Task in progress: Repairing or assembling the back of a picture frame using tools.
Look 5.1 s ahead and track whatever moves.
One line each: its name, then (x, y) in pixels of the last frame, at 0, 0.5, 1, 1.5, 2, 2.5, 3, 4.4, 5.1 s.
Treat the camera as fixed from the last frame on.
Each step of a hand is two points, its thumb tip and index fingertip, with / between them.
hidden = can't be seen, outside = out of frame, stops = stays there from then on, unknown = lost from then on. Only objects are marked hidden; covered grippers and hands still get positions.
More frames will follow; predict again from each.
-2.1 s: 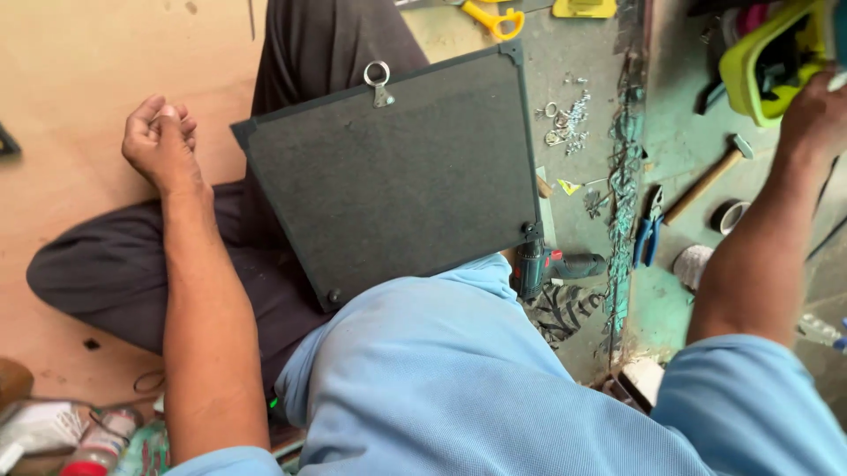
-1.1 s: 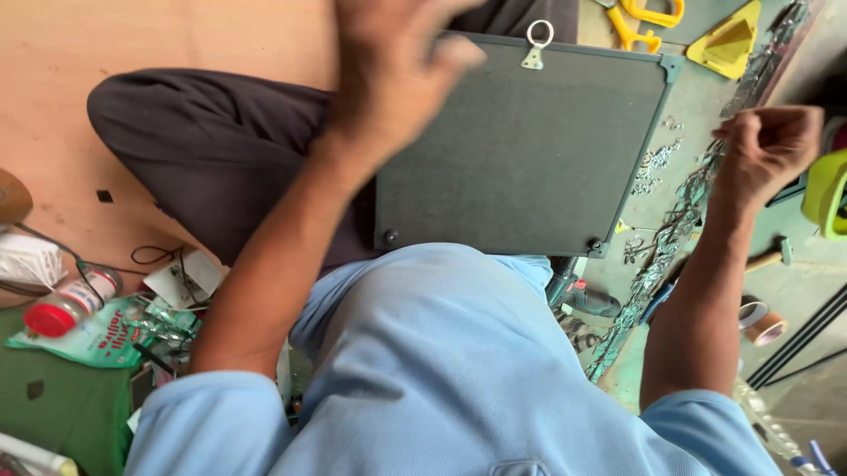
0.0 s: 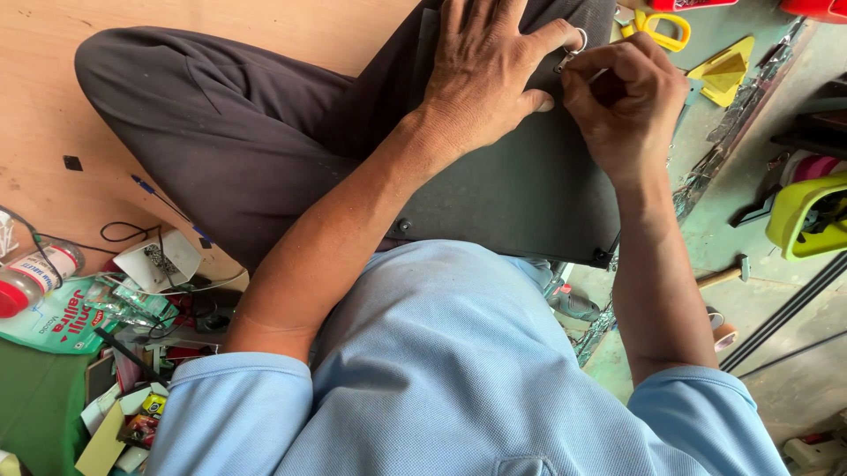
black picture frame with ring hanger: (532, 161) (534, 162) (540, 159) (543, 155) (543, 153) (548, 158) (560, 152) (540, 163) (534, 169)
large wooden-handled hammer: hidden hidden hidden hidden hidden (717, 128) (779, 108) hidden hidden
cordless drill: (569, 299) (569, 299) (569, 299) (569, 299) (569, 299) (569, 299) (569, 299) (590, 295) (719, 134)
left hand: (551, 98)/(574, 35) (549, 96)/(572, 39) (550, 97)/(571, 40) (545, 101)/(571, 38) (545, 105)/(567, 47) (550, 104)/(570, 42) (555, 105)/(577, 49) (557, 74)/(565, 63) (557, 70)/(559, 62)
right hand: (570, 77)/(575, 77) (566, 73)/(572, 71) (572, 73)/(588, 49) (632, 159)/(624, 152) (594, 170)/(588, 155) (705, 143)/(708, 117) (727, 135)/(715, 105) (580, 307)/(610, 278) (697, 173)/(689, 182)

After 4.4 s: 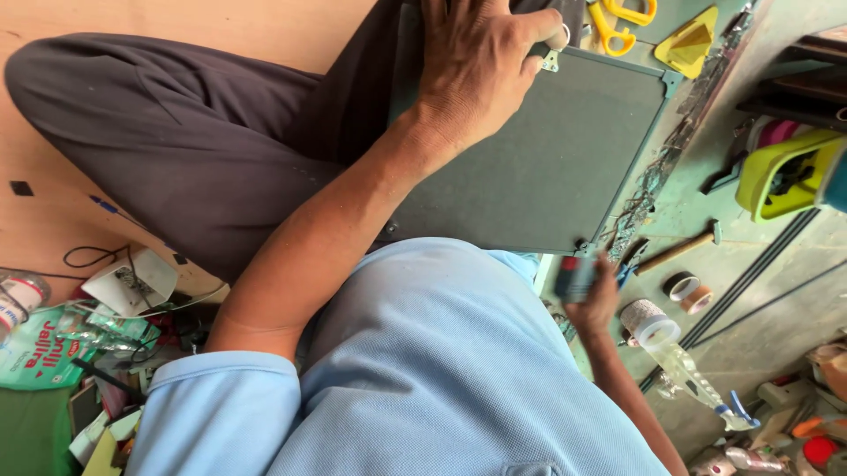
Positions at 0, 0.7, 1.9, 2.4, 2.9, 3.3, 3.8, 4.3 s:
black picture frame with ring hanger: (532, 148) (524, 156) (520, 153) (516, 152) (519, 175) (444, 169) outside outside
cordless drill: (577, 278) (723, 107) (712, 65) (712, 100) (577, 264) hidden hidden hidden
left hand: (544, 55)/(553, 43) (542, 51)/(546, 41) (529, 92)/(562, 3) (527, 118)/(574, 12) (532, 130)/(553, 28) (450, 64)/(420, 54) outside outside
right hand: (567, 290)/(594, 259) (690, 150)/(686, 159) (695, 127)/(692, 87) (674, 150)/(683, 111) (576, 258)/(588, 240) (550, 244)/(551, 225) (435, 124)/(470, 82) (430, 114)/(461, 76)

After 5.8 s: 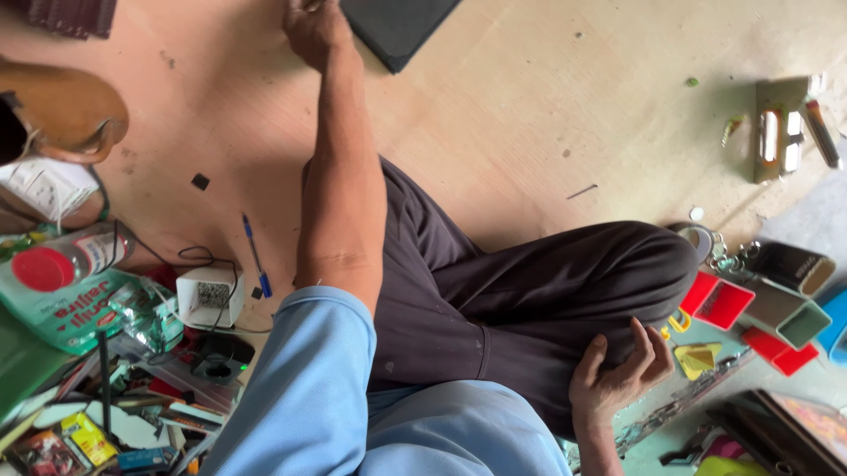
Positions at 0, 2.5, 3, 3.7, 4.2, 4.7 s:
black picture frame with ring hanger: (397, 24) (439, 34) stops
black frame with colorful deity picture: hidden (827, 472) outside (784, 369) (674, 392) (548, 321)
left hand: outside (399, 73)/(405, 53) (411, 76)/(411, 54) (673, 239)/(733, 257) (693, 389)/(762, 362) (586, 352)/(635, 300)

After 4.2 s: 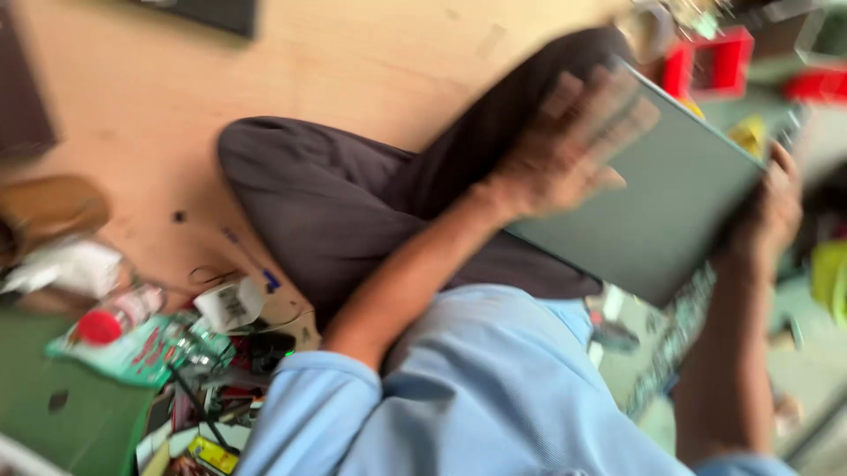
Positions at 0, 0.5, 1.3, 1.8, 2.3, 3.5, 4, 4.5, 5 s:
black frame with colorful deity picture: (642, 192) (474, 195) (458, 179) (463, 186) (450, 186) (457, 176) (447, 187) stops
bunch of black rubber feet: hidden hidden hidden hidden hidden hidden (652, 169) (656, 128) (656, 128)
left hand: (613, 177)/(641, 106) (472, 202)/(461, 127) (569, 194)/(602, 114) (567, 196)/(595, 111) (554, 195)/(580, 109) (564, 187)/(589, 104) (561, 176)/(570, 105) (559, 175)/(570, 104) (556, 142)/(560, 107)
right hand: (774, 169)/(770, 144) (594, 123)/(641, 84) outside outside outside (827, 225)/(832, 216) (659, 149)/(664, 140) (595, 131)/(604, 121) (574, 152)/(566, 123)

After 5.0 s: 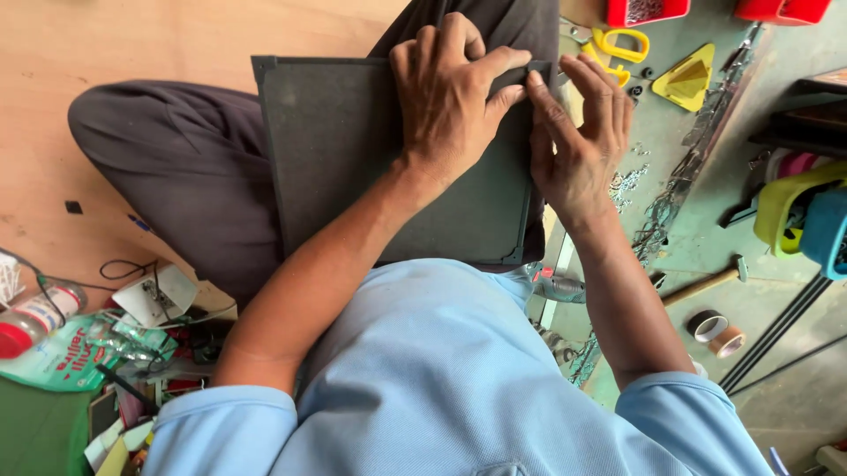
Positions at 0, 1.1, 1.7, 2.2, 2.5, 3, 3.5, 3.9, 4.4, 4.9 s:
left hand: (521, 97)/(525, 53) (519, 90)/(513, 55) (519, 91)/(509, 60) (520, 92)/(509, 61) (519, 93)/(509, 63) (520, 94)/(510, 64) (516, 92)/(507, 61) (514, 90)/(506, 60) (513, 88)/(498, 65) (511, 86)/(492, 63)
right hand: (542, 110)/(532, 74) outside (542, 81)/(544, 81) (535, 81)/(534, 78) (532, 84)/(532, 81) (541, 79)/(534, 78) (527, 83)/(531, 85) (524, 81)/(526, 82) (579, 72)/(564, 63) (541, 107)/(554, 102)

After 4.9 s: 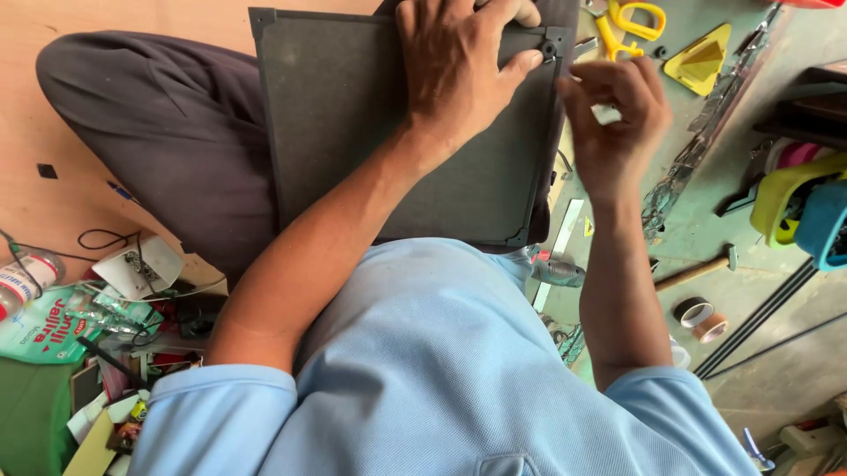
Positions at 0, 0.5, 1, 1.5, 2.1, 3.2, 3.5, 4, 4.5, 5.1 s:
black frame with colorful deity picture: (404, 130) (406, 130) (407, 128) (406, 129) (406, 128) (410, 136) (412, 136) (410, 137) (402, 126) (417, 117)
large wooden-handled hammer: (584, 140) (584, 140) (584, 140) (584, 140) (579, 119) (741, 143) (697, 128) (589, 115) (599, 128) (599, 128)
left hand: (539, 52)/(523, 22) (537, 53)/(521, 23) (539, 54)/(522, 26) (537, 53)/(521, 27) (534, 58)/(518, 26) (517, 110)/(536, 59) (514, 119)/(537, 69) (513, 123)/(538, 74) (514, 112)/(537, 61) (524, 103)/(553, 46)
right hand: (567, 77)/(581, 72) (545, 64)/(563, 66) (563, 61)/(567, 59) (567, 65)/(562, 63) (577, 127)/(596, 106) (743, 197)/(718, 182) (668, 162)/(679, 116) (598, 144)/(610, 114) unknown

